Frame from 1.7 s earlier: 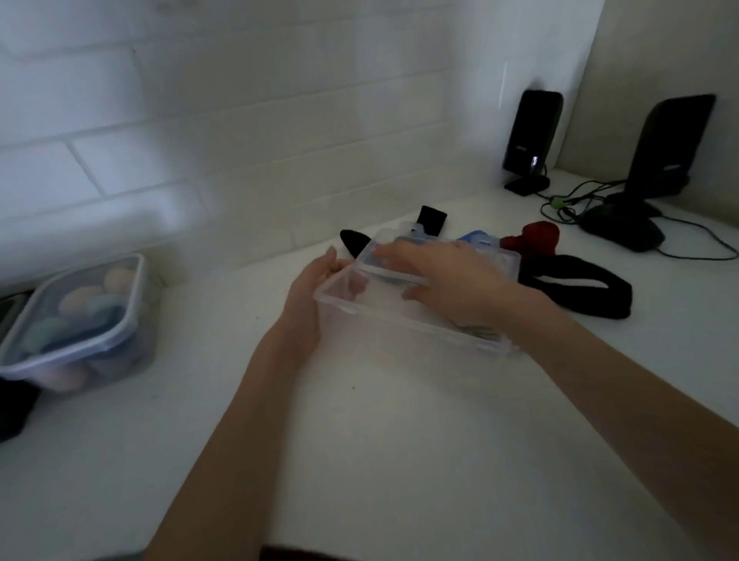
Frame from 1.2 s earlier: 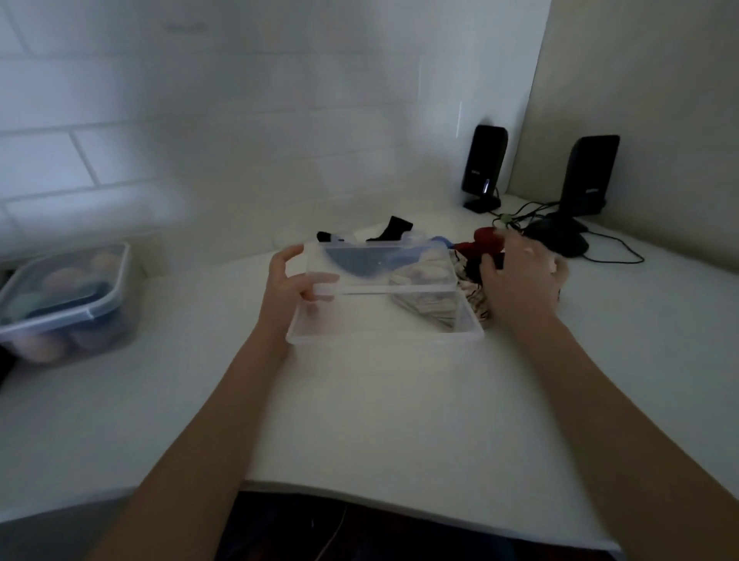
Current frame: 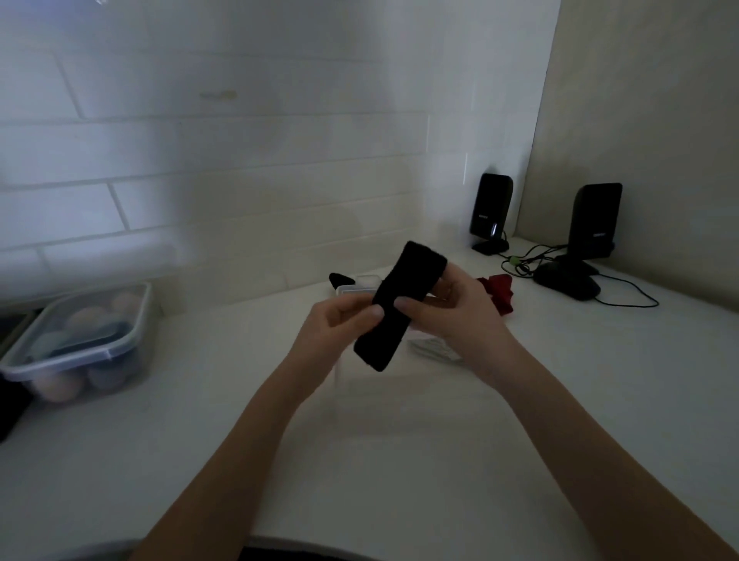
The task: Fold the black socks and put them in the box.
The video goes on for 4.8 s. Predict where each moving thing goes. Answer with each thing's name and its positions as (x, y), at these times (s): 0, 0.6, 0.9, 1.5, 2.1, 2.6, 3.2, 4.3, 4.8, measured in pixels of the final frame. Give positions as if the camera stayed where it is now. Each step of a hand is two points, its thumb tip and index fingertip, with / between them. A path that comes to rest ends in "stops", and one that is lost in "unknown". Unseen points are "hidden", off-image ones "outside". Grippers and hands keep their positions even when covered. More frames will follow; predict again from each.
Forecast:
black sock: (400, 305) (382, 323) (375, 324) (377, 334) (380, 312) (392, 316) (399, 321) (374, 391) (355, 412)
left hand: (387, 311)/(394, 301) (386, 318)/(375, 312) (373, 311)/(381, 303) (366, 314)/(388, 290) (380, 310)/(378, 278) (399, 342)/(400, 311) (392, 327)/(404, 323) (337, 363)/(364, 350) (331, 363)/(352, 363)
right hand: (398, 302)/(399, 269) (382, 314)/(363, 285) (383, 320)/(359, 276) (392, 326)/(358, 293) (389, 303)/(378, 252) (383, 303)/(383, 295) (387, 297)/(388, 277) (386, 391)/(389, 385) (371, 404)/(356, 404)

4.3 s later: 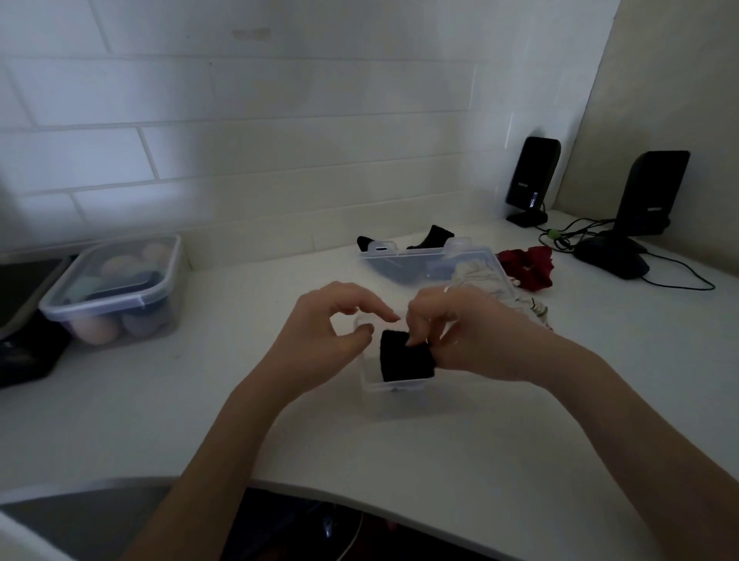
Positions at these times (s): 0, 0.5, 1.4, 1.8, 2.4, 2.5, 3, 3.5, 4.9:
black sock: (405, 356) (384, 375) stops
black sock: (393, 261) (393, 261) (393, 261) (393, 261) (393, 261) (393, 261) (384, 265) (370, 180) (460, 234)
left hand: (369, 325)/(399, 313) (363, 325)/(385, 326) (359, 323)/(384, 318) (359, 322)/(381, 313) (317, 271)/(341, 251) (332, 263)/(354, 228) (367, 262)/(370, 257) (357, 197)/(318, 120) (447, 257)/(466, 224)
right hand: (418, 357)/(423, 350) (402, 369)/(386, 367) (364, 376)/(354, 352) (378, 377)/(358, 346) (449, 282)/(455, 291) (443, 285)/(448, 292) (434, 287)/(438, 293) (444, 259)/(433, 228) (441, 270)/(432, 260)

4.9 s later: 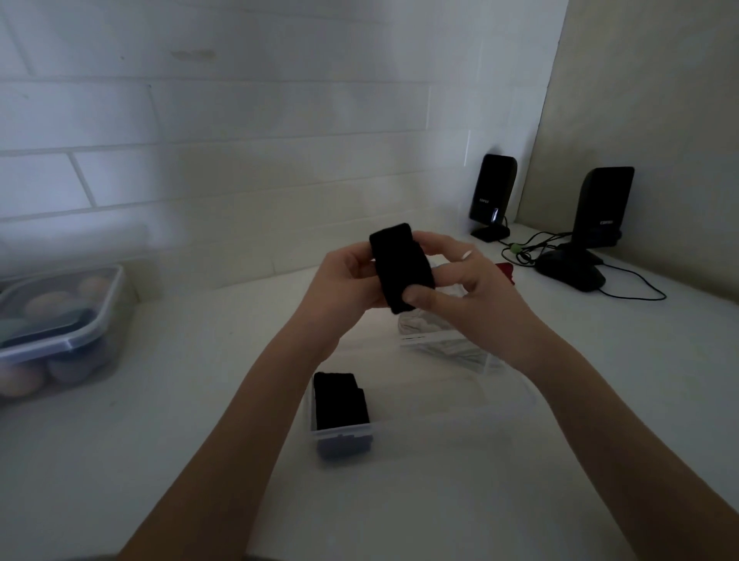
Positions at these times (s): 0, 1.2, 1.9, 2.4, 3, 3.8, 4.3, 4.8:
black sock: (401, 267) (409, 302) (417, 302) (405, 286) (394, 304) (389, 402) (381, 402) (383, 406)
left hand: (402, 283)/(418, 249) (421, 268)/(428, 273) (410, 255)/(412, 306) (392, 253)/(395, 292) (398, 244)/(393, 285) (380, 258)/(358, 302) stops
right hand: (394, 298)/(385, 288) (400, 256)/(386, 248) (404, 236)/(407, 274) (389, 261)/(398, 321) (385, 272)/(391, 283) (376, 388)/(404, 368) (378, 408)/(365, 371) (377, 412)/(357, 378)

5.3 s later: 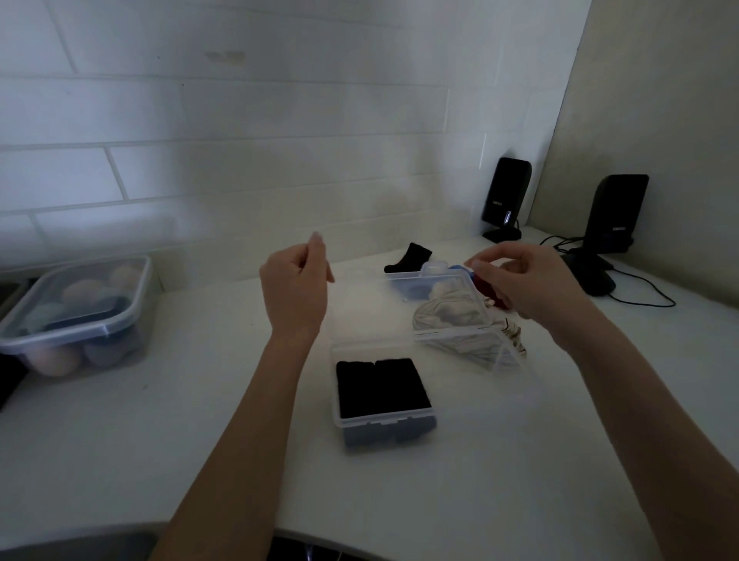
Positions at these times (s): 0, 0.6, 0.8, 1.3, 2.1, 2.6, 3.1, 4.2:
black sock: (410, 259) (410, 259) (409, 257) (369, 186) (424, 266) (452, 264) (414, 302) (420, 286)
left hand: (312, 233)/(330, 276) (384, 283)/(394, 258) (389, 283)/(403, 265) (358, 183)/(356, 179) (431, 260)/(434, 236) (424, 313)/(435, 274) (395, 269)/(406, 256) (405, 276)/(422, 272)
right hand: (470, 262)/(465, 266) (442, 287)/(434, 281) (441, 288)/(435, 283) (462, 227)/(440, 225) (416, 275)/(407, 261) (434, 290)/(437, 249) (418, 312)/(400, 287) (428, 278)/(435, 311)

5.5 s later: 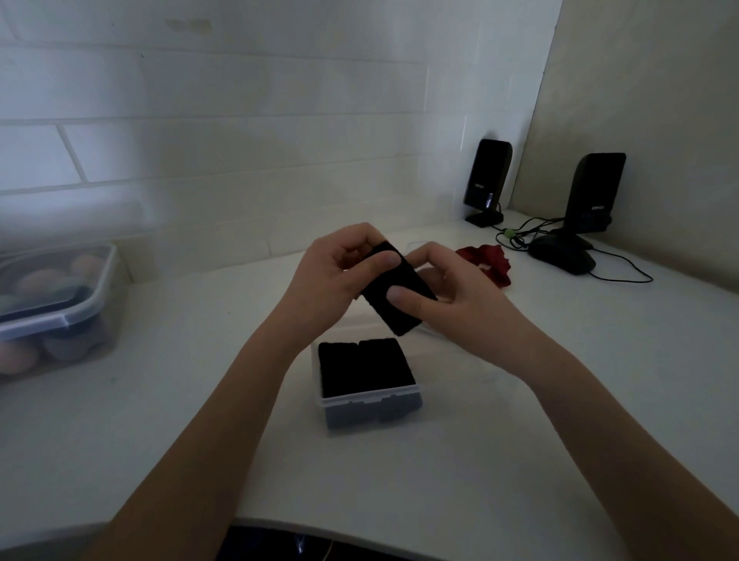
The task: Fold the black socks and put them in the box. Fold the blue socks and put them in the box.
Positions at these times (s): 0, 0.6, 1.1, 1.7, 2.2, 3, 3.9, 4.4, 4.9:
black sock: (396, 288) (425, 300) (437, 358) (430, 377) (432, 374) (432, 385) (432, 374) stops
blue sock: hidden (396, 269) (396, 269) (396, 269) (396, 269) (396, 269) (405, 261) (411, 274) (412, 189)
left hand: (396, 253)/(392, 263) (352, 212)/(390, 255) (375, 232)/(390, 285) (375, 234)/(389, 286) (374, 232)/(388, 287) (344, 218)/(368, 271) (313, 253)/(334, 292) (322, 252)/(338, 282) (320, 250)/(338, 288)
right hand: (387, 292)/(395, 282) (418, 283)/(419, 293) (432, 347)/(468, 367) (414, 373)/(396, 351) (413, 361)/(398, 329) (400, 355)/(368, 357) (420, 270)/(401, 252) (425, 265)/(416, 269) (422, 173)/(426, 178)

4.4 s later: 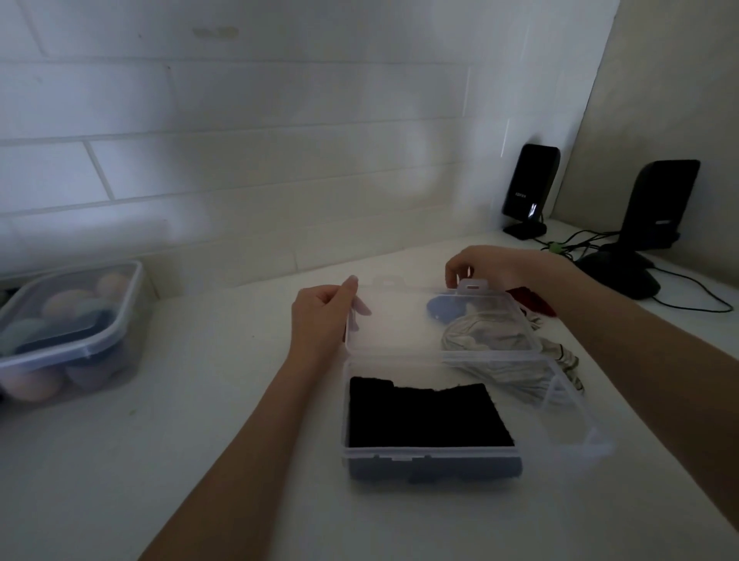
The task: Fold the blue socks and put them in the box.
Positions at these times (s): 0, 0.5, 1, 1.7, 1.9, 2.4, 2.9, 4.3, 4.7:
blue sock: (451, 303) (462, 217) (526, 269) (570, 322) (568, 323) (507, 331) (560, 318) (595, 470) (585, 470)
left hand: (352, 275)/(369, 309) (350, 273)/(369, 315) (511, 243)/(489, 251) (497, 301)/(497, 264) (459, 293)/(464, 296) (463, 264)/(482, 282) (484, 308)/(507, 272) (527, 410)/(523, 400) (524, 416)/(521, 411)
right hand: (462, 286)/(452, 290) (467, 192)/(470, 197) (509, 215)/(517, 209) (511, 305)/(516, 276) (514, 308)/(532, 277) (461, 361)/(449, 314) (519, 292)/(501, 268) (496, 397)/(528, 392) (497, 402)/(504, 391)

